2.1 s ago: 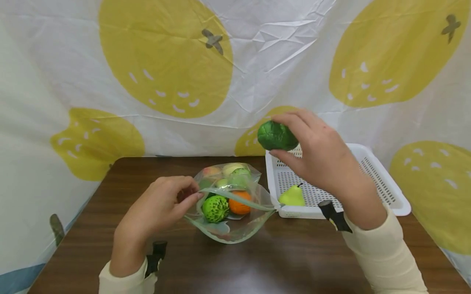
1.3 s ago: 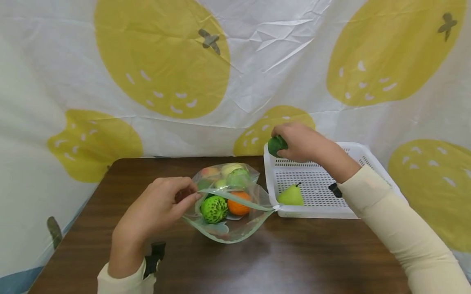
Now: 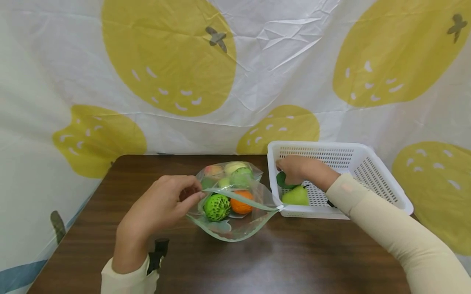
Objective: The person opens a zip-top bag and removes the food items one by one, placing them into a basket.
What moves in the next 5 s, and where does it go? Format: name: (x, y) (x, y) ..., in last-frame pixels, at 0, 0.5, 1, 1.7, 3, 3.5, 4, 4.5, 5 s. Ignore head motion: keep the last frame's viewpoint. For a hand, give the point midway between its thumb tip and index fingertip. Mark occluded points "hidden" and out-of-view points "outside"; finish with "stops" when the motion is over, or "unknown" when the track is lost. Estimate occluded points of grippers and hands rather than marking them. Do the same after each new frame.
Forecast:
right hand: (277, 174) (278, 178) (277, 177) (277, 166) (219, 231) (207, 216) (208, 206) stops

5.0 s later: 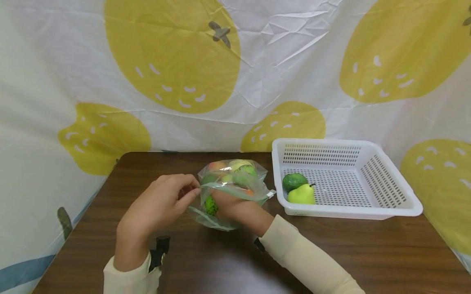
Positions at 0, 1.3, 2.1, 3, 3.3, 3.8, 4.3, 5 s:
bumpy green custard apple: (216, 204) (219, 207) (224, 223) (230, 236) (238, 231) (256, 204) (300, 138) (297, 131)
right hand: (214, 203) (215, 205) (218, 219) (224, 231) (232, 227) (250, 202) (290, 141) (288, 133)

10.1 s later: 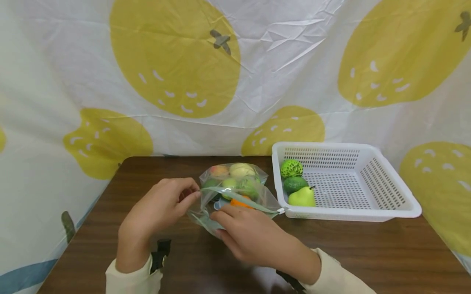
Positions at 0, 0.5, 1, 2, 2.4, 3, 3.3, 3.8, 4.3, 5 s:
orange: (241, 206) hidden hidden (237, 209) (237, 211) (237, 214) (236, 216) (234, 219) (230, 221) (229, 226)
right hand: (213, 221) (213, 212) (220, 206) (229, 210) (230, 210) (230, 212) (229, 212) (227, 216) (224, 219) (222, 223)

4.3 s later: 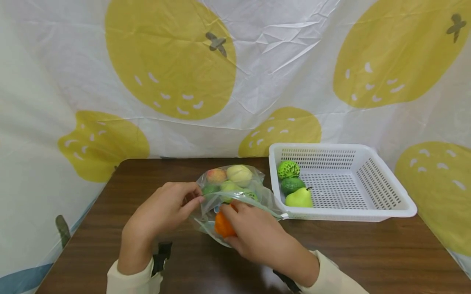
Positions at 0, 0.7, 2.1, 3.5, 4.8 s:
orange: (227, 223) (226, 227) (228, 217) (285, 142) (300, 154)
right hand: (221, 221) (219, 224) (224, 215) (278, 145) (289, 154)

